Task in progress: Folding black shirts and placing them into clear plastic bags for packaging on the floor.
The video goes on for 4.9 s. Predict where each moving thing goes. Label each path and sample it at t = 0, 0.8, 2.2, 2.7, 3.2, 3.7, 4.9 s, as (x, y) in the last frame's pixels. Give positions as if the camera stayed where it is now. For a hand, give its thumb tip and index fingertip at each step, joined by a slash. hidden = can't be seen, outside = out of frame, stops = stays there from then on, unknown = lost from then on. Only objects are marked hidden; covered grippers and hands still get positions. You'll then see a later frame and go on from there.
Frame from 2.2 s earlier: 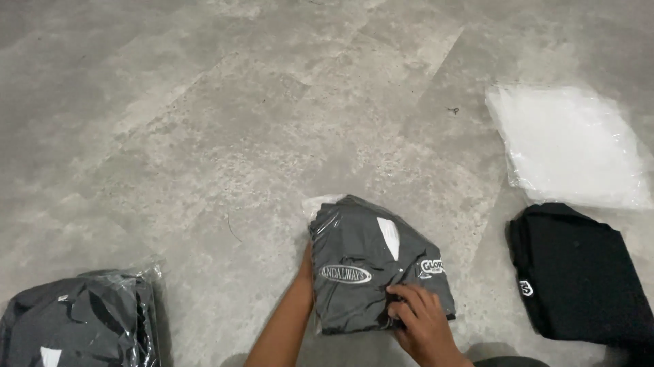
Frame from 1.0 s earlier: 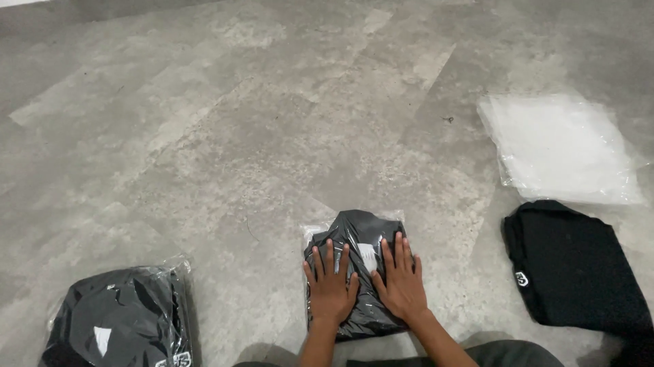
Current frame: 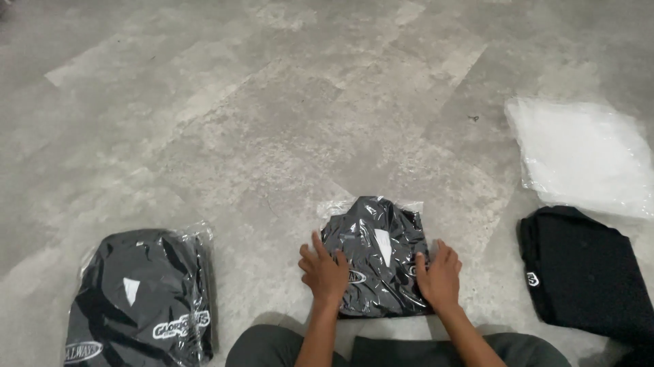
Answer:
bagged black shirt with white logos: (376, 258) (283, 249) (109, 319) (119, 313) (107, 322) (146, 305) hidden
folded black button shirt: (585, 271) (585, 271) (585, 271) (585, 271) (585, 271) (585, 271) (617, 274)
left hand: (337, 250)/(313, 234) (239, 239)/(227, 234) (99, 315)/(92, 311) (113, 310)/(103, 307) (118, 309)/(127, 276) (125, 300)/(151, 272) (540, 283)/(519, 265)
right hand: (420, 254)/(438, 240) (328, 233)/(335, 237) (132, 327)/(140, 282) (138, 321)/(147, 278) (140, 321)/(154, 280) (278, 287)/(280, 257) (550, 313)/(546, 282)

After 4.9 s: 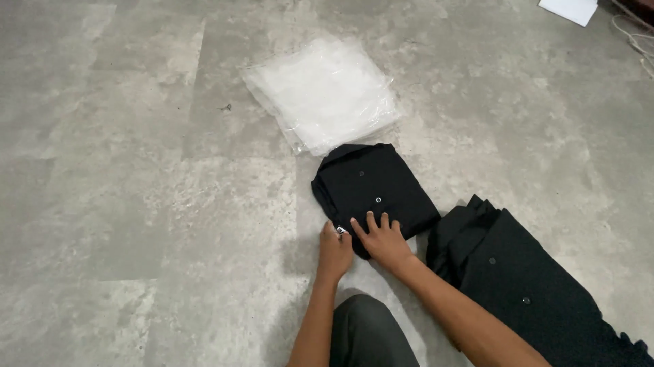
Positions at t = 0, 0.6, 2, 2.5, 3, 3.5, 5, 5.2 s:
folded black button shirt: (375, 196) (282, 250) (201, 297) (284, 240) (291, 238) (297, 237) stops
clear plastic bag: hidden hidden hidden hidden (311, 96) (308, 102) (307, 95) (299, 106)
left hand: (345, 231)/(330, 221) (246, 252)/(270, 247) (158, 311)/(163, 296) (250, 251)/(244, 245) (253, 251)/(242, 252) (227, 278)/(208, 267) (302, 154)/(298, 135) (296, 175)/(281, 150)
right hand: (371, 244)/(355, 221) (282, 274)/(270, 247) (234, 253)/(253, 242) (312, 178)/(326, 161) (286, 162)/(283, 147) (276, 145)/(289, 139) (273, 133)/(265, 126) (253, 156)/(245, 145)

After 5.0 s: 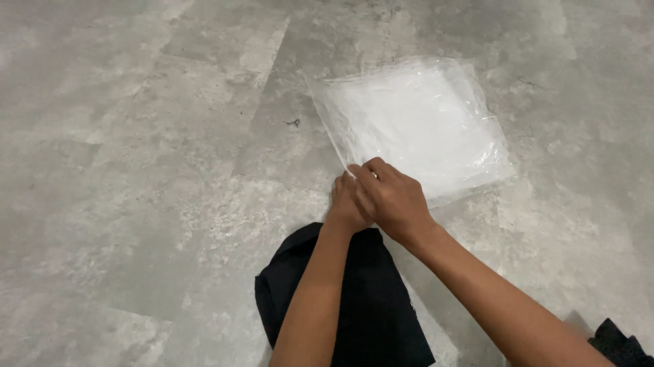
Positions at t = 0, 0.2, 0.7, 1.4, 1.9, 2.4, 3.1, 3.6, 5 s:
folded black button shirt: (353, 301) (353, 301) (353, 301) (353, 301) (353, 301) (346, 303) (299, 338) (300, 328) (301, 344)
clear plastic bag: (409, 138) (402, 156) (236, 335) outside outside outside stops
left hand: (375, 199)/(373, 174) (369, 233)/(354, 194) (186, 362)/(184, 339) outside outside outside (224, 353)/(187, 321) outside outside/(316, 365)
right hand: (359, 181)/(351, 169) (327, 205)/(321, 189) outside/(152, 309) (222, 363)/(238, 332) outside (356, 295)/(360, 282) outside (284, 297)/(279, 270) outside/(286, 337)

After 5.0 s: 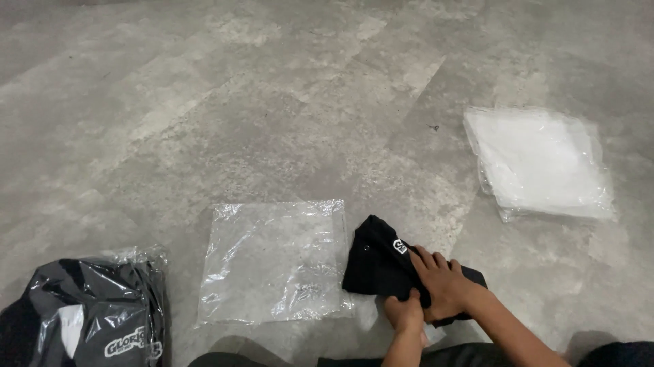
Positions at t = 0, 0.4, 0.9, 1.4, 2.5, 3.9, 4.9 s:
folded black button shirt: (404, 271) (409, 273) (410, 266) (401, 262) (360, 276) (328, 263) (303, 232)
clear plastic bag: (274, 262) (274, 262) (276, 247) (274, 241) (270, 235) (286, 221) (295, 218)
left hand: (413, 290)/(408, 291) (405, 293)/(417, 299) (322, 273)/(312, 252) (313, 266)/(310, 265) (317, 251)/(319, 250) (322, 294)/(303, 277) (325, 298)/(310, 287)
right hand: (420, 315)/(409, 250) (414, 293)/(413, 253) (416, 289)/(420, 243) (408, 283)/(414, 231) (359, 293)/(358, 245) (327, 270)/(338, 244) (309, 246)/(318, 224)

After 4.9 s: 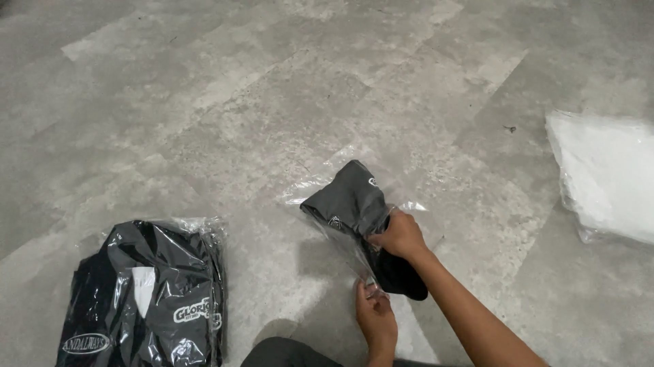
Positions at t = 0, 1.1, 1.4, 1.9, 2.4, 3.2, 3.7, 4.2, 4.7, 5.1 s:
folded black button shirt: (363, 224) (347, 209) (347, 209) (346, 213) (347, 212) (382, 209) (386, 217) stops
clear plastic bag: (353, 209) (351, 217) (353, 217) (350, 221) (353, 219) (383, 217) (385, 223) stops
left hand: (377, 294)/(360, 281) (372, 297)/(352, 284) (350, 295)/(352, 284) (359, 298)/(328, 290) (331, 248)/(298, 251) (372, 280)/(357, 243) (349, 283)/(361, 280) (340, 323)/(357, 286) (336, 308)/(352, 291) (342, 306)/(341, 301)
right hand: (369, 240)/(379, 218) (328, 253)/(344, 200) (330, 245)/(343, 200) (413, 272)/(418, 243) (438, 235)/(441, 228) (431, 277)/(434, 252) (432, 276)/(435, 277) (447, 296)/(429, 275) (457, 285)/(448, 284) (456, 287)/(455, 285)

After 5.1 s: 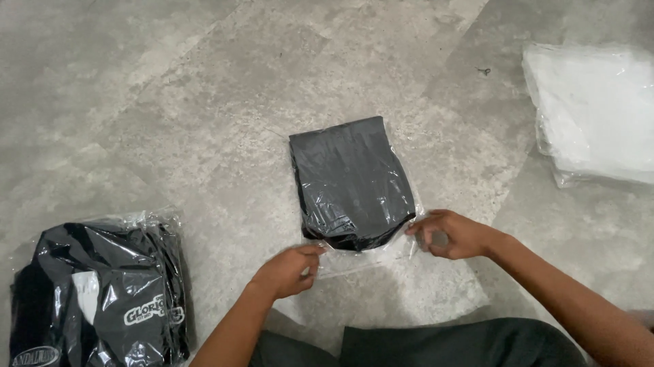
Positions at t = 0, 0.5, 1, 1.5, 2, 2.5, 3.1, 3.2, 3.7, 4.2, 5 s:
folded black button shirt: (352, 185) (352, 184) (359, 187) (358, 188) (362, 189) stops
clear plastic bag: (354, 193) (354, 189) (361, 191) (361, 195) (364, 196) (371, 196) (369, 198) (370, 197) (370, 197) (370, 197) (365, 189)
left hand: (313, 280)/(311, 276) (309, 256)/(308, 261) (337, 283)/(332, 265) (330, 294)/(337, 275) (324, 288)/(337, 276) (333, 266)/(333, 268) (332, 257)/(326, 260) (331, 257)/(325, 262) (332, 257)/(318, 270) (326, 254)/(318, 266) (382, 244)/(379, 205)
right hand: (427, 248)/(426, 247) (433, 234)/(437, 236) (441, 226)/(447, 232) (448, 236)/(451, 239) (447, 238)/(463, 239) (454, 228)/(459, 235) (443, 231)/(447, 232) (443, 230)/(447, 232) (446, 233)/(452, 235) (445, 230)/(451, 234) (387, 246)/(377, 205)

